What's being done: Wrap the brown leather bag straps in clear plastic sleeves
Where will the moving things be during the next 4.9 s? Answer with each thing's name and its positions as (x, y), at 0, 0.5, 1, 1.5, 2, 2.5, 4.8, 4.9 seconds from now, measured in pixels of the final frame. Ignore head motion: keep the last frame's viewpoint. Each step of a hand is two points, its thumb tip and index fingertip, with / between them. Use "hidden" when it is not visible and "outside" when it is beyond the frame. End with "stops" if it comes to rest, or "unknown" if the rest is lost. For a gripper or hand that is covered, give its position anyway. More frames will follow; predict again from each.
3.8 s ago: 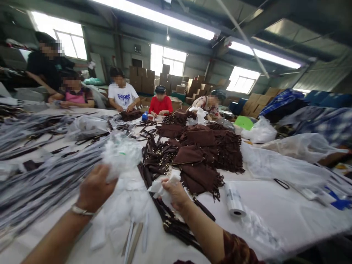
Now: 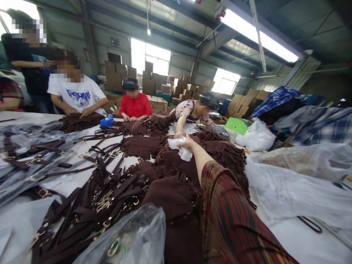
bunch of white wrapping pieces: hidden (180, 147) (188, 140) (144, 220) hidden hidden hidden hidden

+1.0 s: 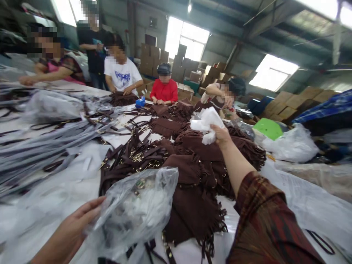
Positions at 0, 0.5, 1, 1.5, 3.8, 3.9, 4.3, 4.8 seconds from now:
clear plastic bag: hidden (140, 216) (151, 215) stops
bunch of white wrapping pieces: (207, 124) (180, 142) outside hidden hidden hidden hidden hidden
right hand: (209, 126)/(211, 123) (188, 143)/(189, 133) (39, 252)/(53, 225) outside unknown

